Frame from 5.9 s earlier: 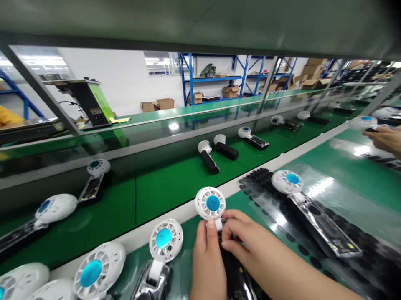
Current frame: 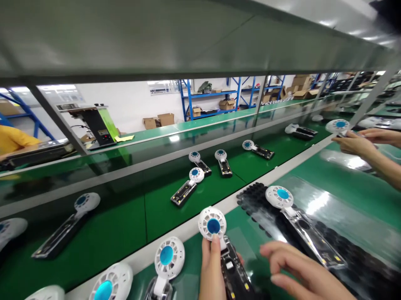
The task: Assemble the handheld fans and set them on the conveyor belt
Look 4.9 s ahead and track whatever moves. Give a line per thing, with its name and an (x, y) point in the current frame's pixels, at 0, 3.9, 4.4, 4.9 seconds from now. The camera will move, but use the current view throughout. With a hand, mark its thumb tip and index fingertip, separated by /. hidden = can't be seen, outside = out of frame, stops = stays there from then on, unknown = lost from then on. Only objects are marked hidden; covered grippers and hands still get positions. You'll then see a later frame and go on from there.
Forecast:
handheld fan with white head and black handle: hidden (224, 245) (209, 266) (214, 267)
left hand: (214, 229)/(217, 225) (207, 202)/(227, 218) (198, 234)/(217, 250) (205, 233)/(214, 242)

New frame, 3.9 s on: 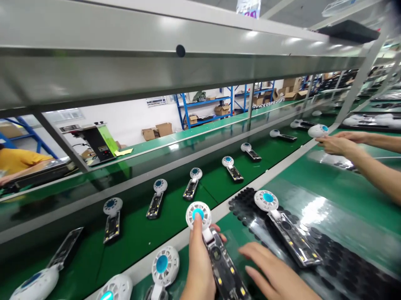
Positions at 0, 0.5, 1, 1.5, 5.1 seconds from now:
handheld fan with white head and black handle: (214, 250) (201, 272) (206, 272) (209, 274) hidden
left hand: (198, 211)/(217, 225) (191, 242)/(210, 256) (197, 241)/(207, 248) (200, 240)/(204, 237) (201, 230)/(208, 233)
right hand: (247, 272)/(233, 261) (236, 291)/(223, 285) (227, 285)/(227, 289) (216, 285)/(214, 291) (227, 295)/outside

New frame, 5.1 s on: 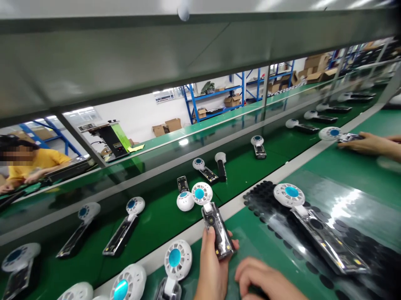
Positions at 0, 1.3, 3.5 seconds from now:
handheld fan with white head and black handle: (213, 220) (220, 218) (240, 146)
handheld fan with white head and black handle: (204, 170) (204, 170) (230, 237)
left hand: (213, 224)/(220, 227) (221, 231)/(217, 221) (211, 204)/(235, 221)
right hand: (243, 294)/outside (230, 222)/(226, 227) (275, 280)/(259, 263)

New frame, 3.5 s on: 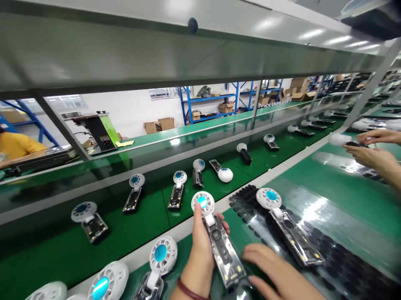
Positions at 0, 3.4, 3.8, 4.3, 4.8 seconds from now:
handheld fan with white head and black handle: (216, 236) (200, 159) (216, 169) stops
handheld fan with white head and black handle: (221, 171) (271, 146) (241, 226) (208, 238) (211, 239)
left hand: (201, 205)/(221, 221) (216, 160)/(207, 154) (233, 218)/(249, 221) (197, 218)/(216, 231) (200, 218)/(216, 226)
right hand: (252, 274)/(239, 260) (285, 140)/(289, 128) (252, 204)/(234, 196) (247, 290)/(236, 286) (231, 249)/(234, 255)

